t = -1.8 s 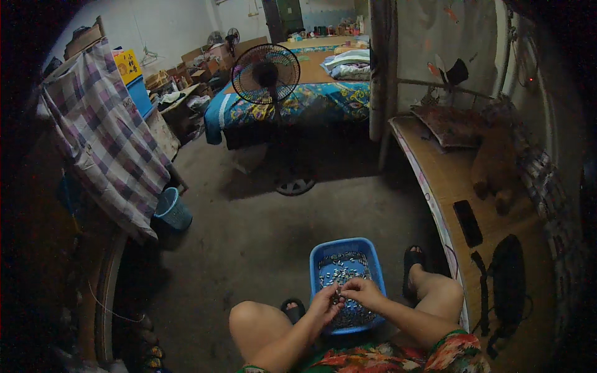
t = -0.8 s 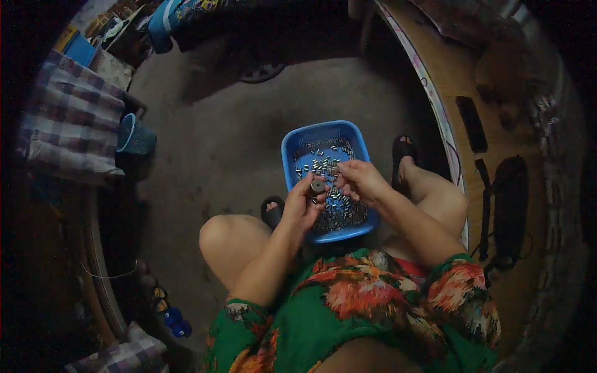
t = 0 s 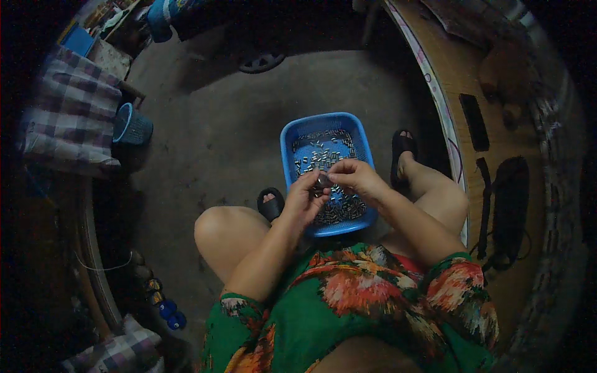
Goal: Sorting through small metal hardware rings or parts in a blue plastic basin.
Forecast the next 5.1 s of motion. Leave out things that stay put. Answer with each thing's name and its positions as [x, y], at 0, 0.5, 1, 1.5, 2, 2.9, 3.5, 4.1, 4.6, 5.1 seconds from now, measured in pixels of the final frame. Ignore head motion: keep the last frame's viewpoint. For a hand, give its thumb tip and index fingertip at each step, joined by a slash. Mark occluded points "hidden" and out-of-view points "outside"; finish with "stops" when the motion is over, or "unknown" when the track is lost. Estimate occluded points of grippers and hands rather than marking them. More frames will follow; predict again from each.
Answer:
right hand: [331, 176]/[331, 176] [329, 180]/[330, 178] [340, 169]/[337, 166] [339, 170]/[335, 174] [331, 176]/[332, 176] [326, 185]/[329, 183] [326, 184]/[331, 180] [342, 167]/[341, 161] [340, 165]/[336, 163] [328, 179]/[331, 178]

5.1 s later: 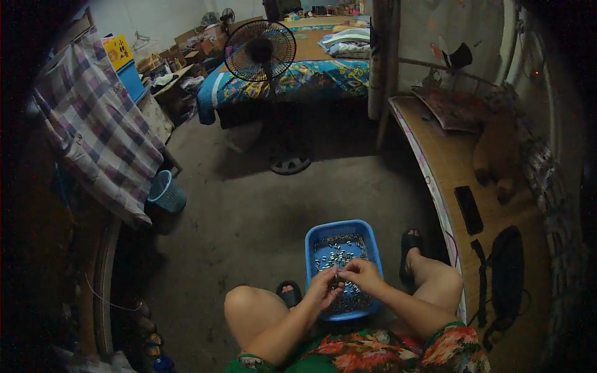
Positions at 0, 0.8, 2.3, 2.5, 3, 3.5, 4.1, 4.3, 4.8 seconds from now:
right hand: [342, 274]/[345, 273] [342, 274]/[344, 274] [345, 273]/[345, 271] [345, 274]/[345, 272] [346, 275]/[348, 272] [348, 268]/[348, 262] [351, 263]/[350, 268] [351, 266]/[348, 267] [345, 273]/[346, 271]

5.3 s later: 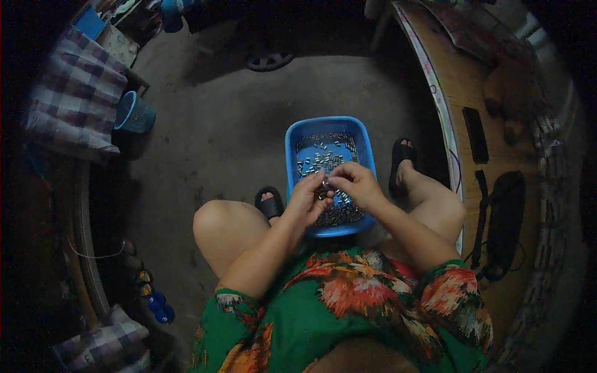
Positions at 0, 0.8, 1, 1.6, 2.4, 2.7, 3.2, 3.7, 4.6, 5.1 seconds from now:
small round grey metal disc tool: [325, 183] [321, 184] [323, 184] [325, 182] [318, 169] [307, 167] [304, 166] [307, 167] [318, 172] [321, 174]
left hand: [320, 171]/[328, 176] [317, 173]/[323, 177] [318, 173]/[323, 177] [319, 168]/[328, 174] [307, 163]/[316, 163] [297, 159]/[308, 162] [294, 157]/[304, 160] [297, 158]/[305, 161] [307, 163]/[319, 168] [312, 164]/[323, 169]
right hand: [333, 181]/[333, 179] [330, 184]/[331, 179] [329, 183]/[330, 180] [333, 183]/[331, 174] [339, 173]/[338, 164] [328, 213]/[319, 206] [321, 214]/[316, 210] [334, 195]/[331, 190] [337, 173]/[332, 169] [335, 173]/[332, 171]

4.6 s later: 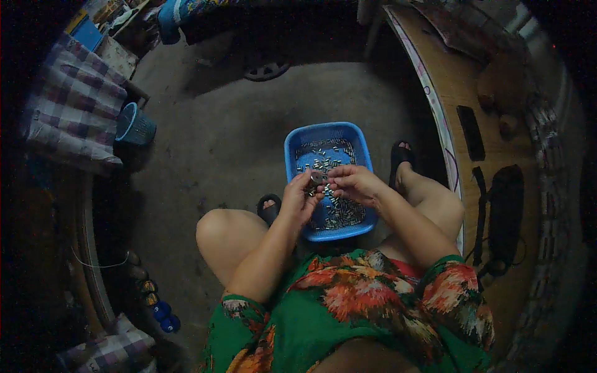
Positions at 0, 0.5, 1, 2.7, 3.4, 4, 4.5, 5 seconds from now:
left hand: [306, 169]/[317, 174] [311, 171]/[322, 175] [316, 173]/[324, 179] [313, 172]/[324, 178] [317, 173]/[325, 180] [318, 173]/[326, 177] [313, 174]/[323, 176] [308, 174]/[320, 177]
right hand: [335, 178]/[330, 174] [333, 178]/[330, 176] [331, 182]/[330, 180] [334, 179]/[331, 176] [330, 183]/[330, 180] [331, 185]/[331, 179] [333, 182]/[329, 176] [328, 188]/[324, 183]

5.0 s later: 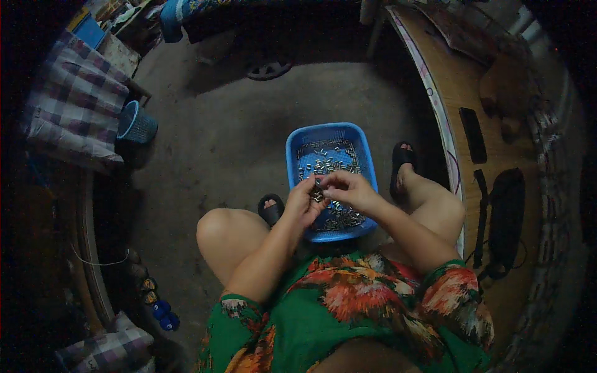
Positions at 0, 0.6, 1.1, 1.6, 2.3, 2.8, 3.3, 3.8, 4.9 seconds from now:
right hand: [330, 189]/[326, 183] [337, 177]/[336, 179] [332, 182]/[333, 181] [330, 183]/[332, 182] [330, 187]/[330, 181] [342, 177]/[337, 173] [340, 173]/[336, 175] [334, 182]/[334, 178] [331, 184]/[333, 182]

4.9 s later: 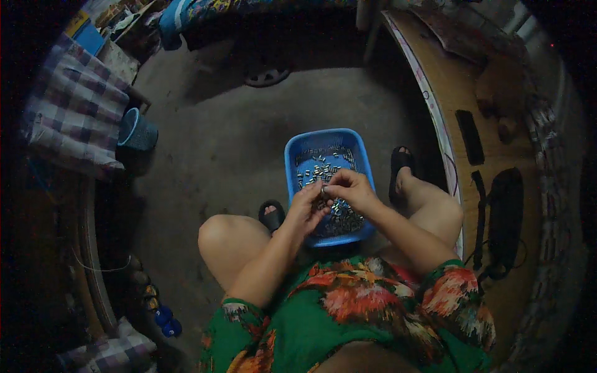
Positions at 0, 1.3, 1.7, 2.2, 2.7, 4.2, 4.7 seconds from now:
left hand: [317, 181]/[325, 186] [316, 180]/[324, 185] [316, 179]/[325, 186] [316, 179]/[325, 184] [316, 179]/[325, 183] [304, 179]/[316, 182] [308, 175]/[320, 178]
right hand: [329, 190]/[331, 188] [329, 188]/[331, 187] [331, 185]/[329, 185] [329, 188]/[332, 187] [330, 191]/[330, 185] [343, 209]/[333, 195] [337, 197]/[334, 193]

